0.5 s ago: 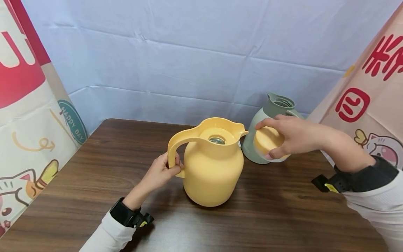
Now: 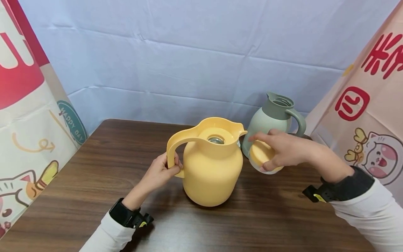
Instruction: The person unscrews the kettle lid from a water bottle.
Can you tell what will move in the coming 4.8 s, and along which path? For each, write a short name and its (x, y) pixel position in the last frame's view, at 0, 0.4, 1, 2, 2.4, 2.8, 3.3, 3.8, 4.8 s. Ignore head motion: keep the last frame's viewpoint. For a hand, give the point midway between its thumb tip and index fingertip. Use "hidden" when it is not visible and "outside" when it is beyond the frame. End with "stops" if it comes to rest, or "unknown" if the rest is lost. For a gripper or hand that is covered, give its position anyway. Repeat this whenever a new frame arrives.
yellow and white jug lid: (264, 157) (265, 167) (270, 177) (268, 177) (264, 180) (261, 183) (261, 188) (259, 192) (256, 193)
right hand: (260, 156) (261, 167) (262, 177) (275, 167) (272, 181) (271, 190) (267, 185) (266, 192) (262, 193)

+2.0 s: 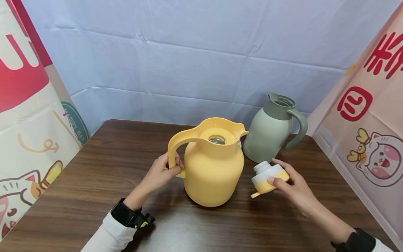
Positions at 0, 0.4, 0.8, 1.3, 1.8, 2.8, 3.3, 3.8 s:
yellow thermos jug: (213, 169) (213, 168) (213, 169) (214, 168) (214, 168) (212, 168) (182, 149) (175, 131)
yellow and white jug lid: (269, 178) (265, 180) (262, 183) (262, 188) (260, 192) (257, 193) (231, 177) (210, 148)
left hand: (185, 167) (185, 167) (185, 166) (185, 166) (185, 166) (185, 170) (162, 159) (159, 142)
right hand: (276, 167) (273, 181) (272, 190) (268, 186) (267, 193) (263, 193) (238, 177) (217, 149)

